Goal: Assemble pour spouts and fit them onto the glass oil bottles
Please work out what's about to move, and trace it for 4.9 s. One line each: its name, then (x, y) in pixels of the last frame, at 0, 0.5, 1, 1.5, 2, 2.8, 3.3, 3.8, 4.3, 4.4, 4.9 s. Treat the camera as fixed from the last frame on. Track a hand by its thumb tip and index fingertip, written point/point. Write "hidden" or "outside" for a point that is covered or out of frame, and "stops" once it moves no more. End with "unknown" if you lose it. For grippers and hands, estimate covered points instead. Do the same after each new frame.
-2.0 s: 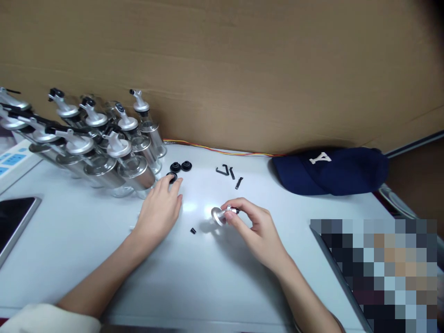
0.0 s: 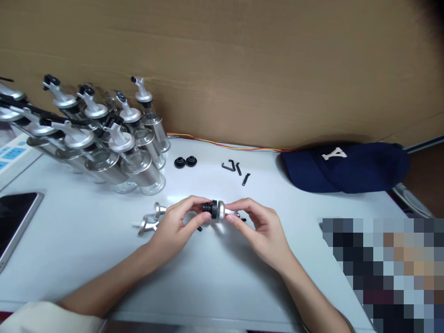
silver pour spout: (222, 211) (222, 216) (219, 209) (221, 204) (220, 212) (216, 217) (216, 220) (214, 223) (212, 218) (214, 212) (218, 209)
black rubber stopper: (211, 209) (211, 214) (209, 212) (218, 211) (218, 220) (216, 225) (215, 229) (214, 231) (213, 225) (216, 222) (218, 221)
left hand: (206, 212)/(210, 206) (209, 218)/(212, 211) (209, 217)/(202, 216) (209, 217)/(212, 210) (214, 220)/(212, 220) (215, 228)/(212, 214) (211, 236)/(214, 218) (210, 242)/(209, 225) (209, 234)/(204, 216) (209, 228)/(203, 208) (211, 227)/(217, 211)
right hand: (226, 216)/(224, 212) (223, 220)/(223, 219) (224, 214)/(217, 204) (221, 216)/(220, 204) (217, 221)/(211, 212) (218, 232)/(208, 220) (215, 242)/(207, 225) (220, 247)/(210, 234) (217, 238)/(208, 223) (217, 234)/(212, 216) (217, 229)/(219, 211)

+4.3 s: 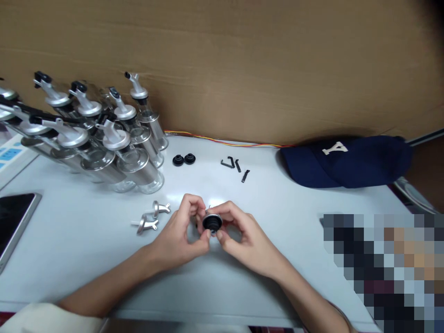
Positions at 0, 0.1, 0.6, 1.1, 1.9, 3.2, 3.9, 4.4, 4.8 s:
silver pour spout: (212, 216) (213, 210) (217, 206) (216, 205) (219, 210) (248, 211) (218, 207) (207, 222) (192, 204)
black rubber stopper: (212, 223) (215, 220) (218, 218) (216, 217) (220, 223) hidden (225, 211) (210, 233) (193, 212)
black plastic lever: (245, 176) (245, 176) (245, 176) (245, 176) (245, 176) (245, 176) (245, 176) (245, 175) (249, 188)
left hand: (208, 232)/(203, 214) (208, 226)/(201, 206) (211, 224)/(215, 208) (214, 225)/(217, 207) (211, 226)/(229, 214) (192, 193)/(201, 181) (214, 207)/(212, 196) (210, 200)/(207, 213) (190, 185)/(191, 194)
right hand: (217, 236)/(207, 220) (217, 231)/(211, 213) (216, 227)/(218, 209) (221, 224)/(216, 209) (221, 229)/(222, 219) (241, 227)/(252, 215) (224, 207)/(219, 203) (250, 185)/(242, 175) (258, 184)/(245, 186)

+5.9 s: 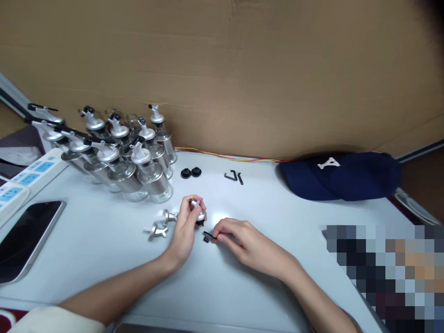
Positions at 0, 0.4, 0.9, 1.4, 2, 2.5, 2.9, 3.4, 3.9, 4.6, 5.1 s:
silver pour spout: (199, 213) (199, 213) (205, 218) (205, 219) (206, 220) (208, 221) (211, 222) stops
black plastic lever: (210, 236) (206, 235) (228, 217) (229, 231) (229, 251) (234, 227) (224, 218) (220, 215) (225, 218) stops
left hand: (199, 204)/(199, 204) (199, 204)/(199, 204) (207, 207)/(206, 207) (207, 206)/(208, 211) (208, 208)/(209, 213) (212, 209)/(212, 212) (221, 220)/(218, 221) (221, 219)/(215, 220) (219, 220)/(214, 219) (220, 223)/(216, 214) (222, 223)/(219, 217)
right hand: (219, 236)/(212, 243) (217, 238)/(209, 243) (239, 222)/(233, 226) (231, 302)/(222, 305) (236, 246)/(232, 250) (231, 224)/(232, 224) (226, 218)/(223, 211) (222, 218)/(221, 215) (226, 213)/(224, 211) (224, 217)/(217, 216) (222, 217)/(220, 217)

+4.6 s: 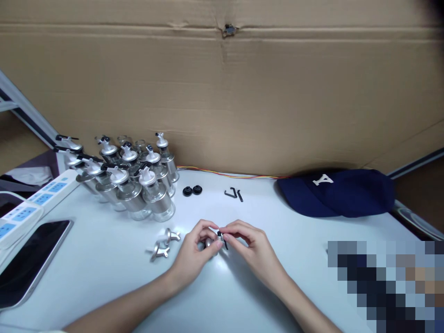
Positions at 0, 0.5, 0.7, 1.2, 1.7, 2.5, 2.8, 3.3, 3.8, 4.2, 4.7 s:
silver pour spout: (212, 240) (214, 241) (214, 244) (214, 245) (215, 249) (214, 251) (215, 255) (213, 244) (217, 250) (220, 243) (237, 226)
black rubber stopper: hidden hidden (209, 254) (211, 255) (212, 258) (207, 260) (210, 262) (210, 254) (215, 262) (219, 254) hidden
black plastic lever: (223, 239) (223, 238) (221, 234) (218, 231) (222, 236) (223, 241) (225, 242) (219, 231) (219, 237) (218, 229) (242, 221)
left hand: (221, 242)/(217, 233) (223, 242)/(220, 235) (221, 237)/(215, 234) (220, 232)/(210, 231) (222, 235)/(211, 236) (223, 237)/(216, 238) (225, 240)/(217, 239) (220, 230)/(211, 231) (224, 237)/(212, 239) (219, 233)/(209, 234) (199, 214)/(212, 207)
right hand: (224, 235)/(217, 235) (223, 235)/(221, 236) (219, 243)/(216, 234) (212, 259)/(210, 225) (211, 261)/(214, 234) (211, 264)/(219, 242) (213, 267)/(221, 244) (211, 257)/(222, 247) (206, 265)/(224, 256) (219, 255)/(216, 232) (238, 232)/(234, 222)

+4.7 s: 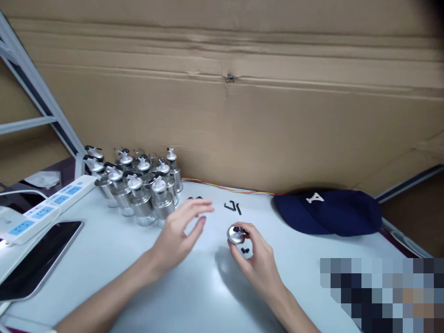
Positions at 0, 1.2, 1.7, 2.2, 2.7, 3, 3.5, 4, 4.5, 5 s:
silver pour spout: (236, 234) (253, 228) (264, 228) (263, 245) (248, 243) (248, 244) (244, 244) (246, 245) (240, 253) (243, 254)
black rubber stopper: hidden hidden hidden (251, 245) (241, 255) (240, 255) (237, 255) (238, 256) hidden hidden
black plastic lever: (240, 229) (258, 219) (272, 218) (287, 245) (257, 229) (256, 228) (252, 227) (253, 230) (245, 249) (248, 249)
glass oil bottle with steel sleeve: hidden (148, 95) (226, 258) (227, 266) (225, 273) (228, 267) stops
left hand: (203, 218)/(214, 213) (138, 37)/(118, 31) (246, 223)/(234, 218) (247, 267)/(243, 244) (243, 240)/(248, 268) (244, 231)/(247, 258) (243, 234)/(245, 256) (241, 238)/(239, 252) (240, 249)/(239, 263) (241, 242)/(239, 263)
right hand: (236, 240)/(233, 230) (250, 232)/(252, 218) (258, 235)/(252, 220) (244, 272)/(275, 242) (237, 271)/(239, 242) (234, 263)/(238, 241) (236, 265)/(237, 240) (237, 264)/(237, 245) (239, 265)/(225, 257) (235, 265)/(228, 255)

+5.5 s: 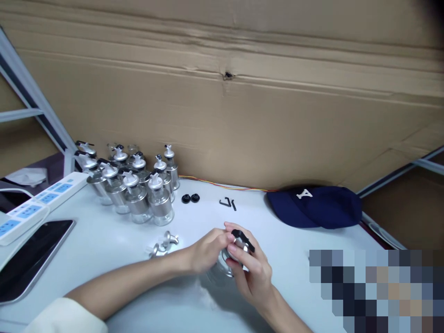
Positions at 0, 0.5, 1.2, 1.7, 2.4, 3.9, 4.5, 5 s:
silver pour spout: (239, 244) (203, 193) (145, 116) (143, 144) (142, 149) (147, 149) stops
black plastic lever: (243, 240) (220, 174) (145, 107) (142, 138) (141, 142) (146, 142) stops
glass oil bottle with steel sleeve: (226, 263) (187, 222) (142, 144) (142, 160) (141, 160) (148, 162) stops
glass oil bottle with spout: (160, 203) (160, 203) (160, 203) (160, 203) (160, 203) (215, 231) (214, 236) (217, 239)
black plastic lever: (225, 203) (225, 203) (225, 203) (225, 203) (225, 203) (225, 203) (228, 197) (235, 209)
left hand: (237, 230)/(232, 254) (183, 177)/(192, 177) (127, 178)/(141, 175) (126, 178)/(140, 177) (123, 177)/(139, 177) (222, 216)/(224, 206) (225, 211)/(227, 209) (225, 216)/(228, 196)
right hand: (233, 258)/(227, 249) (212, 205)/(214, 195) (147, 130)/(143, 109) (148, 155)/(140, 141) (146, 157)/(145, 144) (235, 190)/(229, 192) (232, 200)/(228, 201) (239, 221)/(238, 217)

